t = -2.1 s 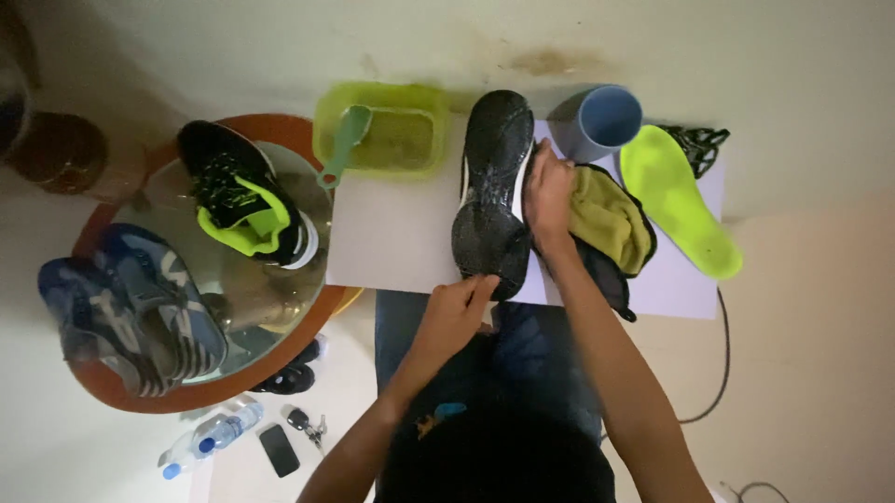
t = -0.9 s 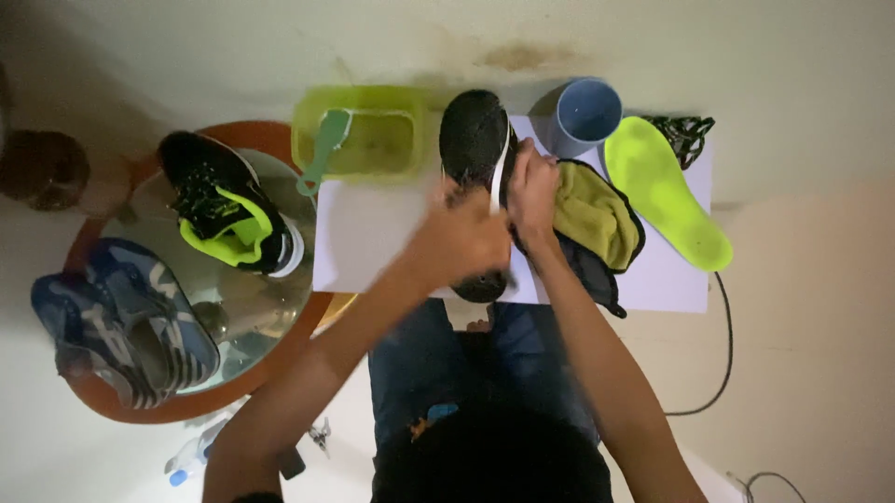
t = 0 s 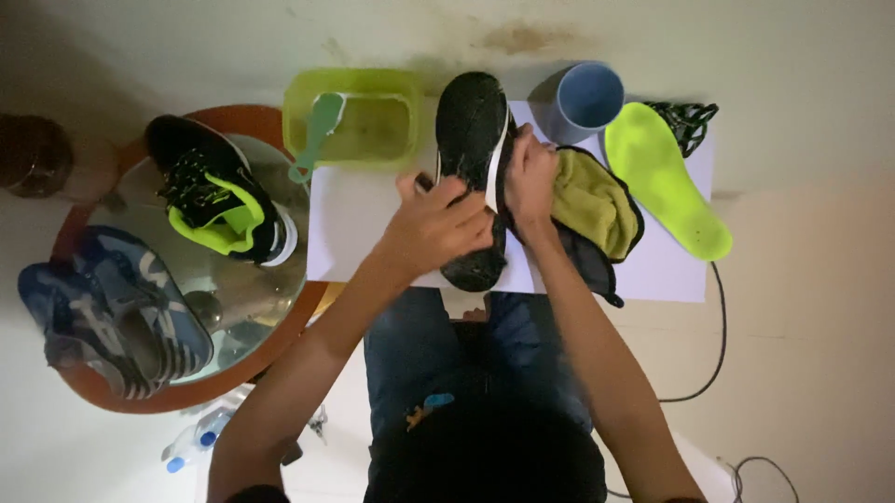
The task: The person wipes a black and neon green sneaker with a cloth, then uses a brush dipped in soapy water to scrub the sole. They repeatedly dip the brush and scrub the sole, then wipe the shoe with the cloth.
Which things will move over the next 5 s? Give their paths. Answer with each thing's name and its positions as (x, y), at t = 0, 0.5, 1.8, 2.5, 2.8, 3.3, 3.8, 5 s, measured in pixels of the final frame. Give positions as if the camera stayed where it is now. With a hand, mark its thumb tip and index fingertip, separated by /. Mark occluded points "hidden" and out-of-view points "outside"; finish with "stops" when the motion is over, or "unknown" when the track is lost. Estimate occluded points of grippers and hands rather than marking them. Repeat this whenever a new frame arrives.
black toothbrush: (454, 203) hidden (451, 265) (428, 284) (429, 279) (383, 259) (352, 113) (355, 120)
left hand: (501, 244)/(485, 230) (512, 274)/(488, 269) (482, 260)/(462, 268) (440, 263)/(430, 287) (438, 264)/(431, 281) (377, 237)/(370, 257) (357, 128)/(330, 119) (343, 133)/(347, 136)
right hand: (529, 133)/(514, 137) (530, 133)/(516, 137) (531, 134)/(518, 135) (533, 133)/(517, 134) (530, 134)/(518, 134) (531, 134)/(514, 137) (528, 132)/(518, 155) (532, 135)/(516, 141)

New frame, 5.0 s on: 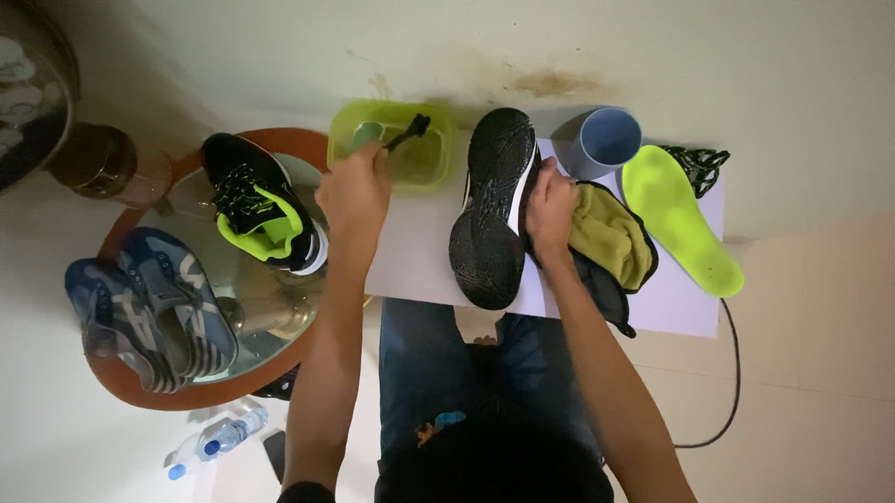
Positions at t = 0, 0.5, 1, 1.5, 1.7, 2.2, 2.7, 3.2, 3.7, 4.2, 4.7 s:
black toothbrush: (392, 144) (390, 147) (392, 160) (433, 229) (430, 274) (430, 279) (455, 306) (436, 291) (437, 303) (450, 306) (418, 279)
left hand: (381, 154)/(383, 158) (377, 164)/(374, 163) (380, 177)/(378, 162) (430, 227)/(428, 226) (453, 275)/(444, 279) (439, 280)/(428, 283) (452, 300)/(444, 301) (439, 291)/(434, 292) (446, 302)/(435, 303) (442, 296)/(432, 297) (412, 277)/(412, 277)

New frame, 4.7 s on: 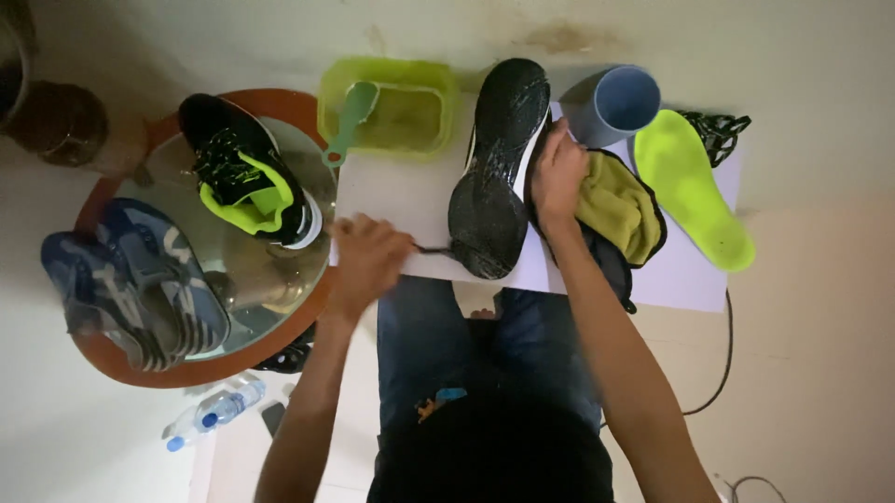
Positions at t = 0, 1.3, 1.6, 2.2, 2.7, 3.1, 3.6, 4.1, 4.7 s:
black toothbrush: (417, 249) (424, 242) (433, 241) (457, 213) (465, 226) (461, 181) (453, 222) (460, 244) (451, 227)
left hand: (410, 247)/(410, 247) (421, 236)/(421, 246) (446, 244)/(437, 252) (470, 221)/(460, 231) (466, 212)/(460, 225) (478, 193)/(461, 205) (449, 218)/(448, 228) (454, 224)/(456, 232) (441, 211)/(435, 223)

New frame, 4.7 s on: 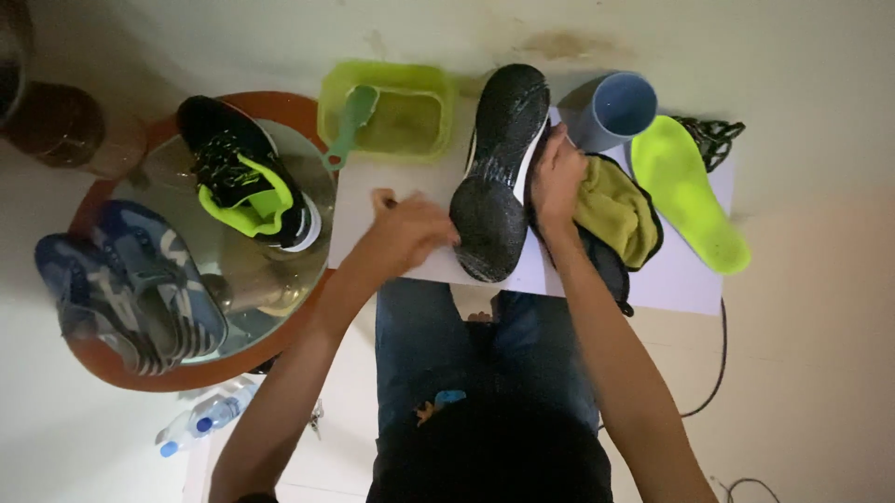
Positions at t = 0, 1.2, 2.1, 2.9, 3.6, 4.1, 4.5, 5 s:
black toothbrush: (450, 232) (446, 280) (472, 289) (430, 258) (445, 185) (503, 226) (500, 237) (496, 274)
left hand: (440, 216)/(434, 228) (439, 272)/(436, 278) (476, 291)/(464, 289) (425, 249)/(422, 262) (433, 183)/(429, 203) (493, 225)/(468, 246) (497, 245)/(473, 259) (494, 269)/(480, 283)
right hand: (560, 130)/(547, 128) (560, 127)/(544, 130) (563, 125)/(543, 147) (564, 128)/(545, 138) (562, 127)/(543, 143) (559, 132)/(544, 138) (564, 130)/(545, 141) (567, 127)/(543, 147)

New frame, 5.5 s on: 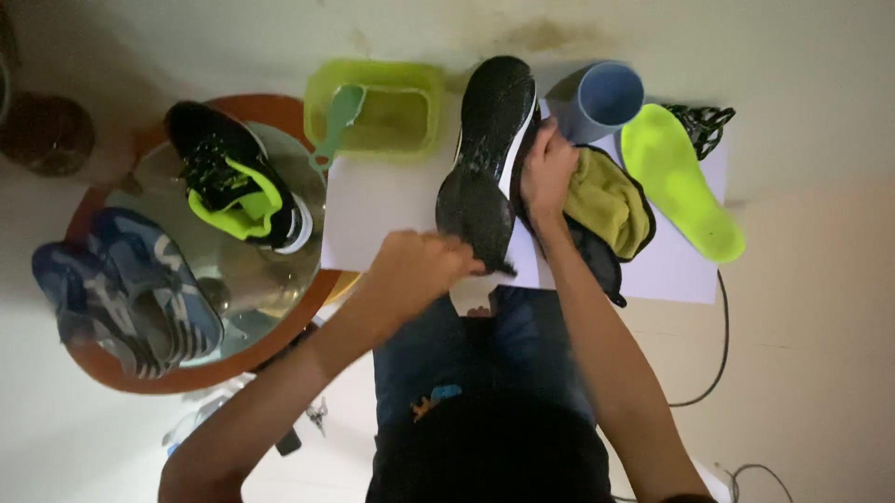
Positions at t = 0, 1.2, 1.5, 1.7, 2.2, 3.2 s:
black toothbrush: (481, 267) (370, 135) stops
yellow-green and grey cloth: (606, 215) (583, 222) (591, 207) (641, 183) (605, 213) (546, 245)
left hand: (473, 261)/(453, 265) (453, 198)/(429, 148) (498, 227)/(456, 165) (494, 224)/(455, 163) (573, 250)/(588, 188) (464, 234)/(473, 205)
right hand: (554, 125)/(534, 147) (575, 199)/(584, 189) (651, 174)/(641, 168) (717, 162)/(716, 157) (623, 225)/(661, 204) (600, 255)/(606, 174)

